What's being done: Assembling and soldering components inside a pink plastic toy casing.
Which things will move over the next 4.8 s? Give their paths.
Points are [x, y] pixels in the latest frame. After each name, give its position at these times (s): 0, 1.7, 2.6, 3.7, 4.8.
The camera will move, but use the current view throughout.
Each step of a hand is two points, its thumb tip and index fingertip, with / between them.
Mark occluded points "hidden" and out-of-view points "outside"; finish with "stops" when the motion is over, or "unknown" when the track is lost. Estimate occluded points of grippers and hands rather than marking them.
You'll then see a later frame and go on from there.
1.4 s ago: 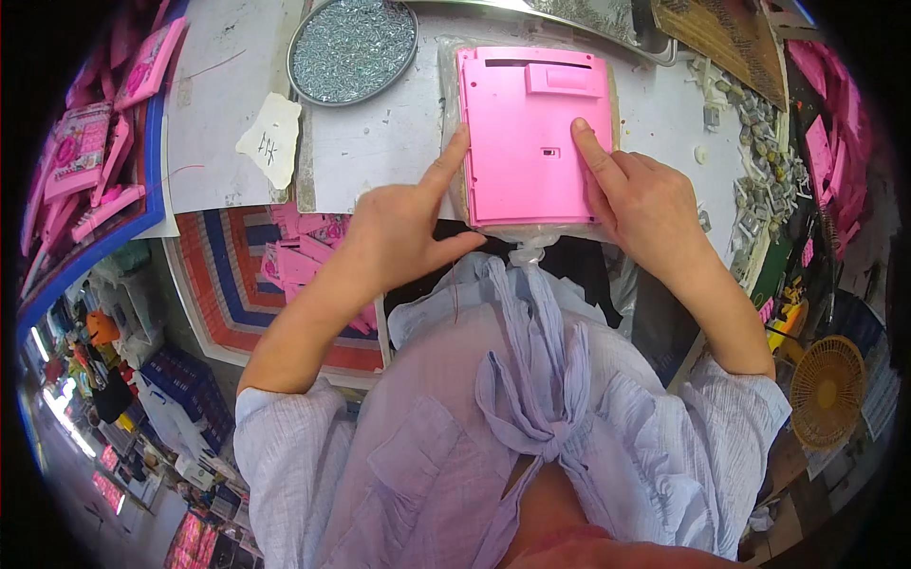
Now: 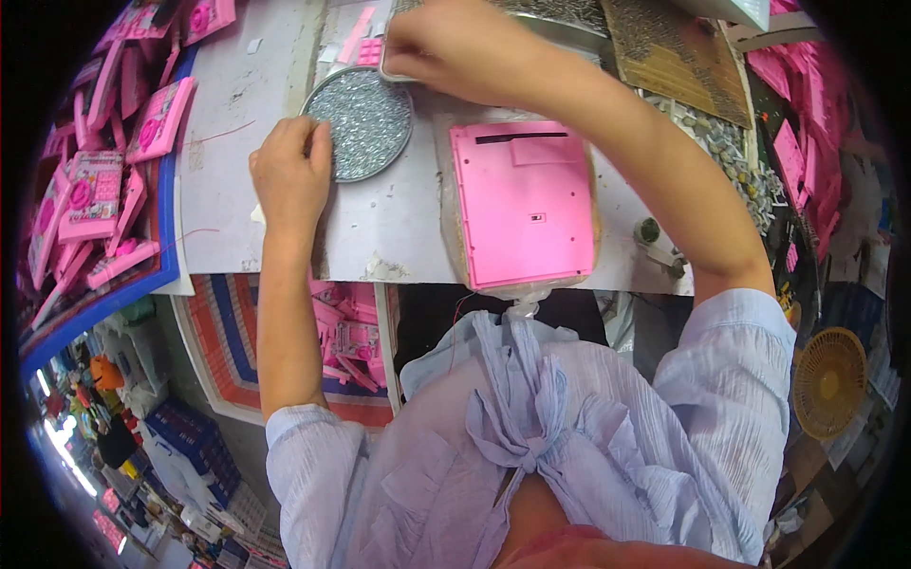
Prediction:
left hand: [325, 123]/[317, 134] [448, 199]/[444, 203] [491, 250]/[492, 245] [467, 162]/[441, 160] [477, 166]/[439, 173]
right hand: [403, 60]/[410, 60] [582, 194]/[587, 184] [572, 251]/[575, 222] [602, 246]/[609, 230] [641, 205]/[645, 181]

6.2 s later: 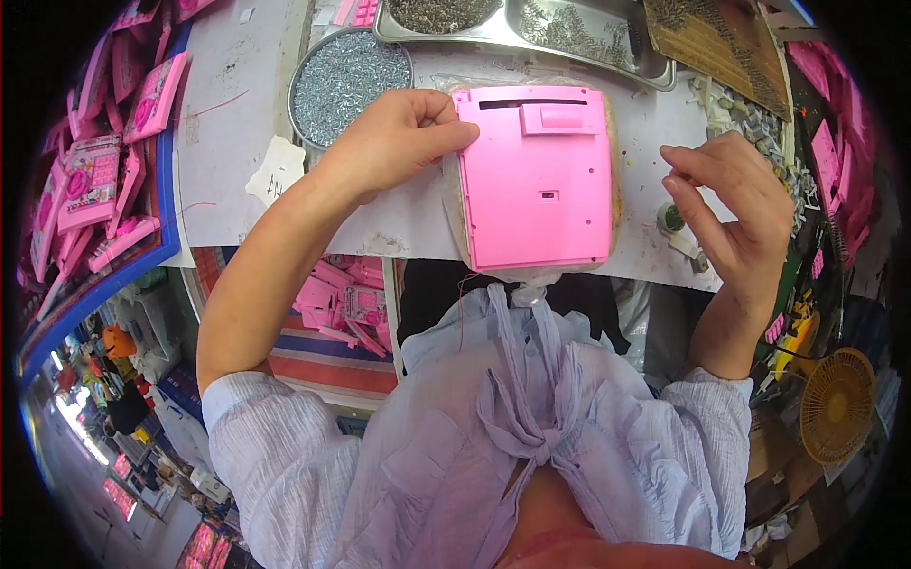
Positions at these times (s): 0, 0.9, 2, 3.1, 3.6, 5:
grey electric screwdriver: hidden hidden [808, 331] [727, 367] [767, 246] outside
left hand: [481, 130]/[448, 151] [354, 88]/[345, 87] [558, 245]/[555, 238] [541, 221]/[538, 212] [542, 226]/[533, 221] [389, 113]/[369, 93]

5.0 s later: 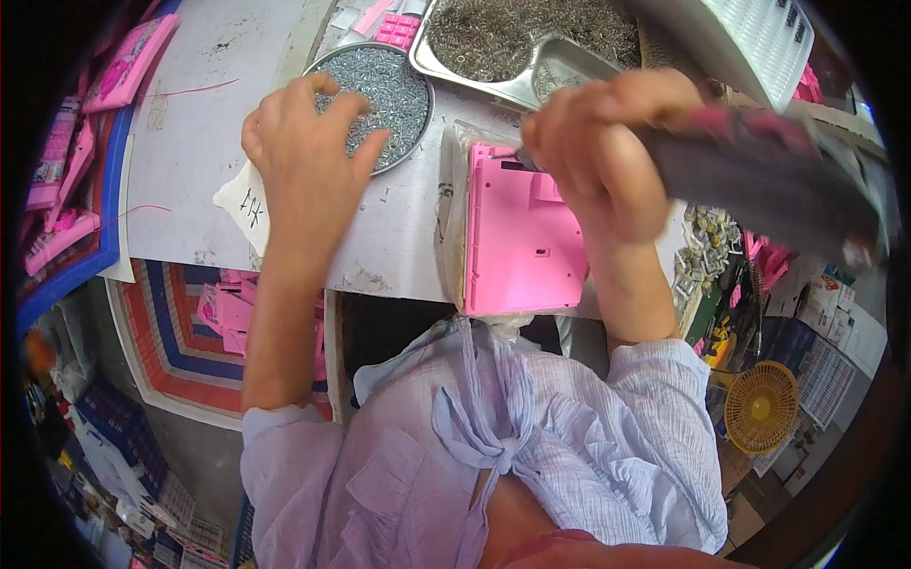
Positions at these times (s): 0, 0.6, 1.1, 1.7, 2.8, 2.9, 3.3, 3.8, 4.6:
grey electric screwdriver: [726, 178] [687, 182] [718, 259] [644, 350] [678, 427] [671, 433] [653, 423] [579, 454] [756, 316]
left hand: [398, 145]/[385, 119] [406, 160]/[386, 164] [470, 217]/[467, 207] [358, 129]/[355, 119] [473, 296]/[472, 289] [473, 299]/[474, 292] [468, 312]/[493, 279] [456, 295]/[498, 257] [518, 265]/[547, 238]
right hand: [603, 147]/[601, 112] [518, 170]/[545, 154] [620, 253]/[607, 166] [484, 325]/[514, 291] [599, 448]/[604, 349] [587, 452]/[594, 354] [550, 413]/[565, 350] [465, 379]/[487, 362] [658, 263]/[666, 259]

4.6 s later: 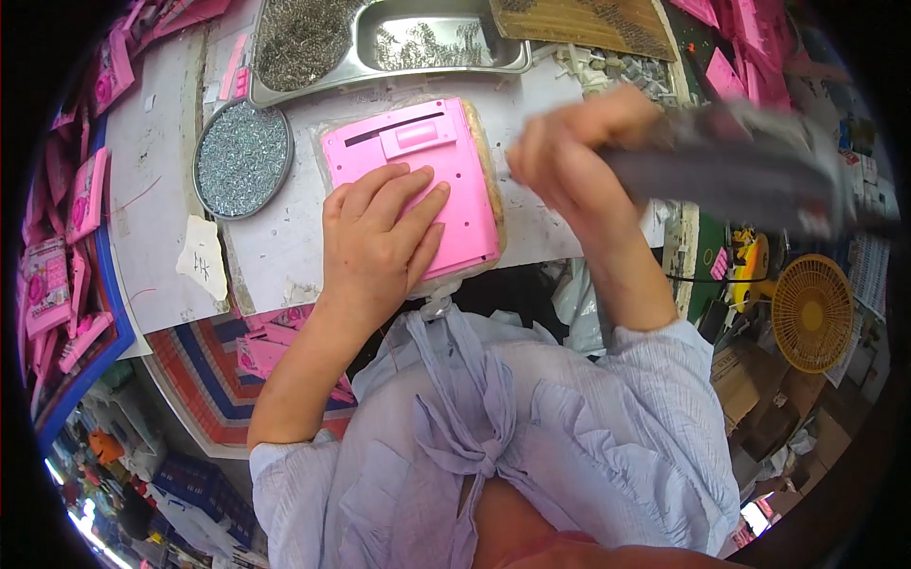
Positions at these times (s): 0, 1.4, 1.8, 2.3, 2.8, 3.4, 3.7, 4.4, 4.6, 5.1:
grey electric screwdriver: [705, 168] outside stops
open pink toy casing with circuit board: hidden outside [218, 38] [401, 196] [412, 193] [417, 193] [407, 190] [417, 193] [412, 187] [427, 195]
pink toy casing with keypad and dial: hidden hidden [260, 16] [257, 65] stops
left hand: [430, 225]/[443, 187] outside [175, 105]/[178, 106] [396, 300]/[386, 299] [401, 290]/[392, 283] [434, 212]/[422, 170] [454, 311]/[462, 282] [394, 339]/[389, 322] [395, 301]/[386, 288] [390, 302]/[384, 290]
right hand: [522, 155]/[544, 148] [624, 50]/outside [440, 50]/[385, 74] [447, 156]/[436, 131] [453, 165]/[468, 156] [489, 166]/[499, 129] [486, 309]/[467, 288] [407, 294]/[402, 275] [427, 284]/[423, 262] unknown

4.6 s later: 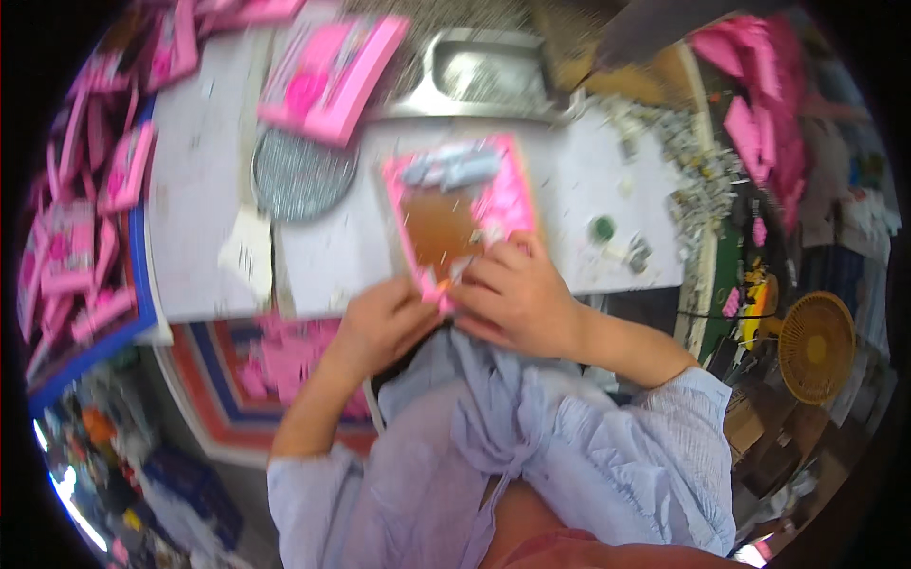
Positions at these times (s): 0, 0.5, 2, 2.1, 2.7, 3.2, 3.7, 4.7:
white plastic plunger: hidden hidden hidden hidden [625, 129] [666, 170] [653, 187] [638, 180]
left hand: [437, 321]/[430, 307] [431, 321]/[427, 309] [431, 315]/[428, 300] [430, 315]/[428, 300] [428, 319]/[430, 293] [528, 97]/[537, 92] [508, 90]/[490, 78] [521, 77]/[520, 63]

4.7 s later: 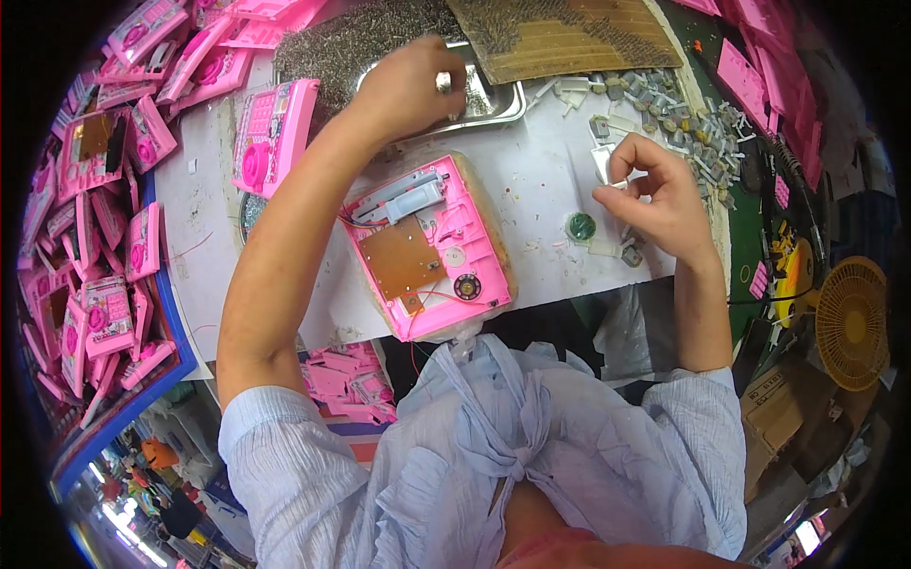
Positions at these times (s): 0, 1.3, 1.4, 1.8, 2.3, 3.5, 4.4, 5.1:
white plastic plunger: [606, 168] [534, 288] [541, 292] [555, 283] [523, 264] [466, 251] stops
left hand: [462, 83]/[459, 68] [458, 215]/[440, 217] [454, 212]/[436, 220] [472, 232]/[460, 223] [453, 236]/[450, 233] [429, 253]/[421, 243] [603, 264]/[585, 250] [504, 30]/[507, 23]
right hand: [603, 194]/[610, 175] [545, 312]/[529, 276] [551, 318]/[537, 279] [558, 303]/[548, 263] [537, 280]/[523, 245] [507, 219]/[511, 189] [613, 271]/[616, 253] [626, 265]/[620, 219]

